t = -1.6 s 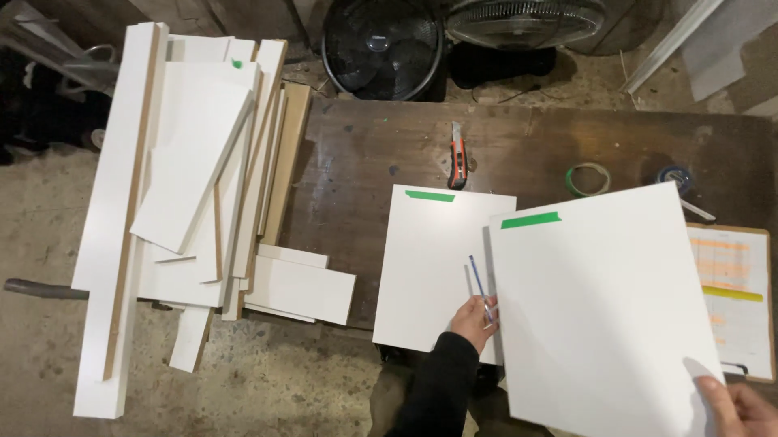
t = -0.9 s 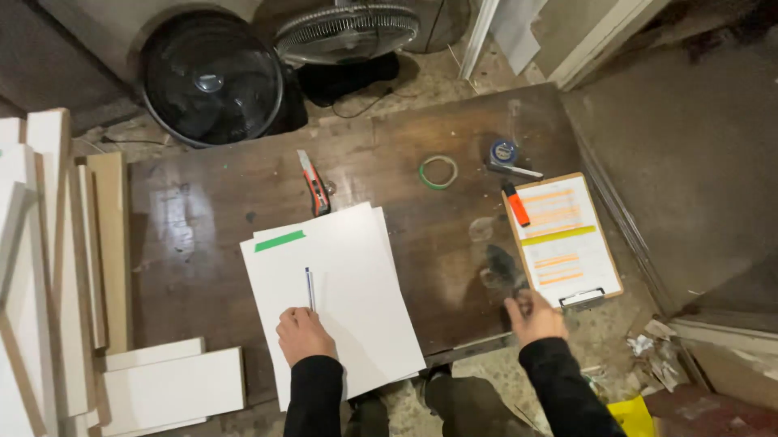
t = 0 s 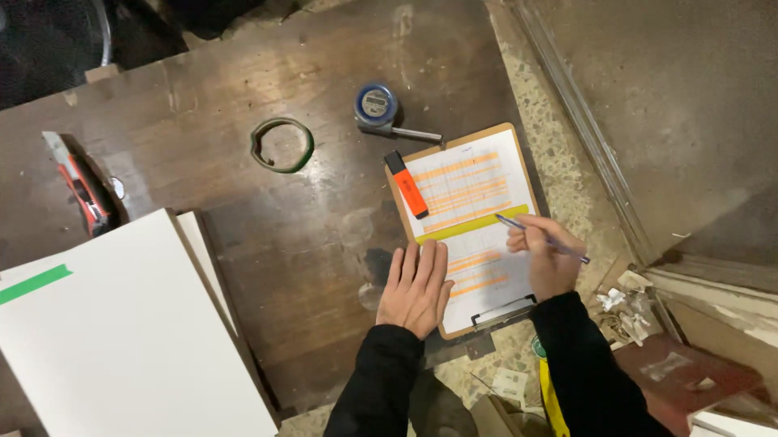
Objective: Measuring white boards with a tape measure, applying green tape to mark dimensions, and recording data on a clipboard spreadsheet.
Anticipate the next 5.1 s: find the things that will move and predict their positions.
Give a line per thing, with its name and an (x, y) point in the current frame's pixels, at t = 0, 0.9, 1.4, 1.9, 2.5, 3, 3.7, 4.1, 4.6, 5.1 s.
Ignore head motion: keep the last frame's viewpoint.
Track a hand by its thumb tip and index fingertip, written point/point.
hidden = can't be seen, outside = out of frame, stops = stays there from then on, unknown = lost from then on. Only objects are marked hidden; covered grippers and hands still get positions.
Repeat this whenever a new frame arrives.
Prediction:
blue ballpoint pen: (543, 239) (526, 227) (526, 226) (521, 225) (520, 217) (347, 183) stops
orange highlighter: (408, 188) (408, 188) (408, 188) (408, 188) (408, 188) (408, 188) (596, 254) (562, 310) (612, 312) (575, 216)
highlighter cap: (395, 163) (395, 163) (395, 163) (395, 163) (395, 163) (395, 163) (588, 234) (542, 295) (481, 318) hidden
yellow ruler strip: (472, 225) (472, 225) (472, 225) (472, 225) (461, 232) (473, 209) (491, 226) (493, 221) (493, 221) (485, 223)
left hand: (452, 283)/(440, 246) (442, 278)/(432, 242) (441, 279)/(432, 243) (441, 278)/(433, 242) (443, 280)/(434, 246) (448, 280)/(440, 252) (450, 272)/(450, 239) (539, 301)/(509, 267) (493, 298)/(490, 319) (539, 277)/(496, 277)
right hand: (532, 228)/(525, 219) (504, 219)/(509, 218) (503, 218)/(509, 219) (499, 217)/(505, 217) (504, 211)/(506, 212) (409, 179)/(434, 171) (593, 250)/(579, 247) (568, 305)/(559, 289) (614, 312)/(606, 300) (539, 214)/(564, 226)

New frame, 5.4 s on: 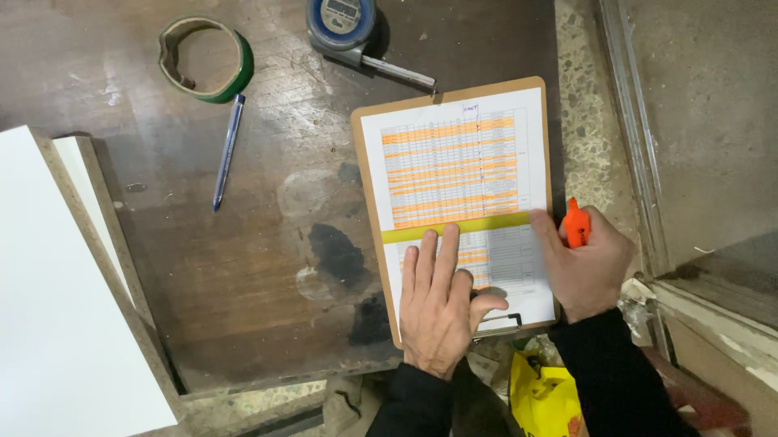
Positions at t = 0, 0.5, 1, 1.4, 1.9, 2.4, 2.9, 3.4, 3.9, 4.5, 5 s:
orange highlighter: (576, 226) (572, 219) stops
left hand: (508, 299)/(459, 288) (510, 298)/(461, 287) (508, 295)/(463, 285) (507, 291)/(463, 286) (505, 290)/(461, 286) stops
right hand: (538, 216)/(563, 245) (543, 205)/(562, 234) (545, 205)/(563, 236) (546, 205)/(562, 236) (545, 203)/(565, 237) (543, 201)/(562, 236) (546, 200)/(562, 235) (545, 201)/(561, 236) (543, 208)/(561, 241) (543, 212)/(563, 244) (546, 204)/(563, 239)

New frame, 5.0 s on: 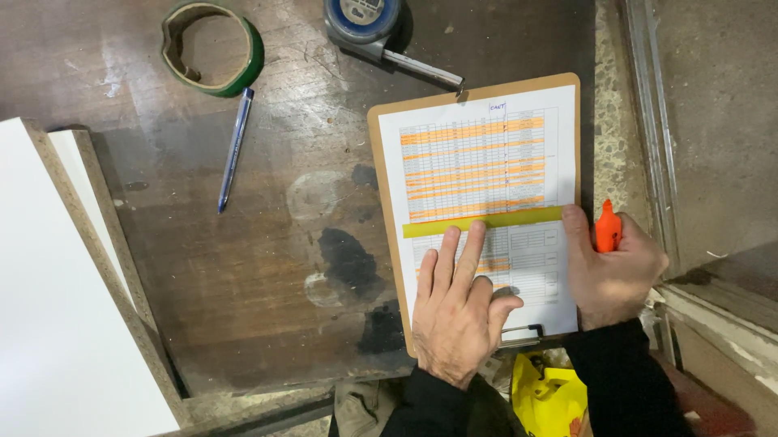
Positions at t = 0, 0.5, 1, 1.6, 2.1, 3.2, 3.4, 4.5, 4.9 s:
orange highlighter: (608, 228) (610, 227) (610, 228) (611, 227) (613, 226) (479, 259) (453, 250) (452, 243) (460, 244)
left hand: (523, 300)/(482, 297) (524, 299)/(482, 297) (524, 299)/(484, 298) (524, 299)/(485, 294) (523, 295)/(486, 291) (497, 292)/(483, 247) (496, 293)/(485, 250) (497, 290)/(489, 254) (490, 293)/(476, 253)
right hand: (573, 210)/(590, 248) (573, 207)/(592, 247) (576, 208)/(595, 252) (579, 207)/(591, 243) (578, 205)/(590, 242) (467, 260)/(479, 227) (440, 254)/(453, 226) (433, 249)/(453, 230) (439, 253)/(460, 227)

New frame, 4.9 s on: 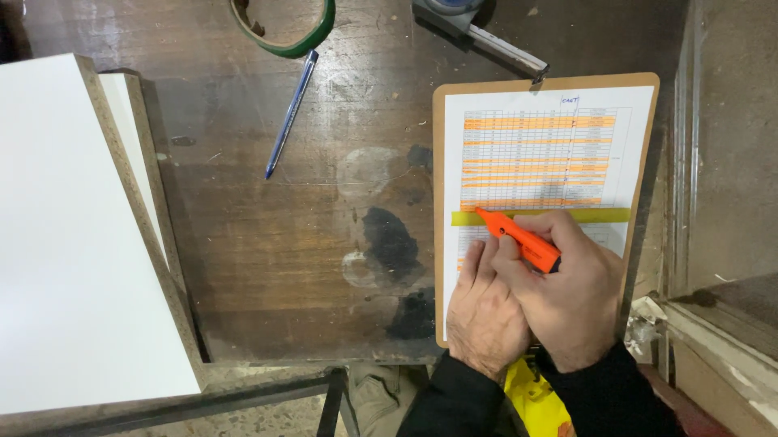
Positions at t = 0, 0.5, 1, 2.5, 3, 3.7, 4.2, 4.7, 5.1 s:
orange highlighter: (521, 240) (537, 243) (551, 243) (612, 245) (636, 246) (648, 246) (698, 262) (620, 350) (564, 349)
yellow ruler strip: (541, 217) (540, 218) (539, 220) (538, 221) (537, 219) (539, 219) (538, 235) (539, 253) (539, 253)
left hand: (534, 294)/(523, 253) (543, 292)/(533, 250) (542, 286)/(530, 255) (534, 285)/(520, 266) (533, 286)/(520, 273) (534, 285)/(520, 272) (536, 294)/(523, 290) (518, 307)/(500, 303) (506, 300)/(496, 306)
right hand: (497, 247)/(523, 223) (512, 244)/(539, 226) (529, 245)/(553, 225) (589, 244)/(617, 230) (613, 244)/(638, 236) (626, 245)/(654, 239) (686, 264)/(719, 249) (627, 353)/(633, 339) (559, 353)/(577, 335)

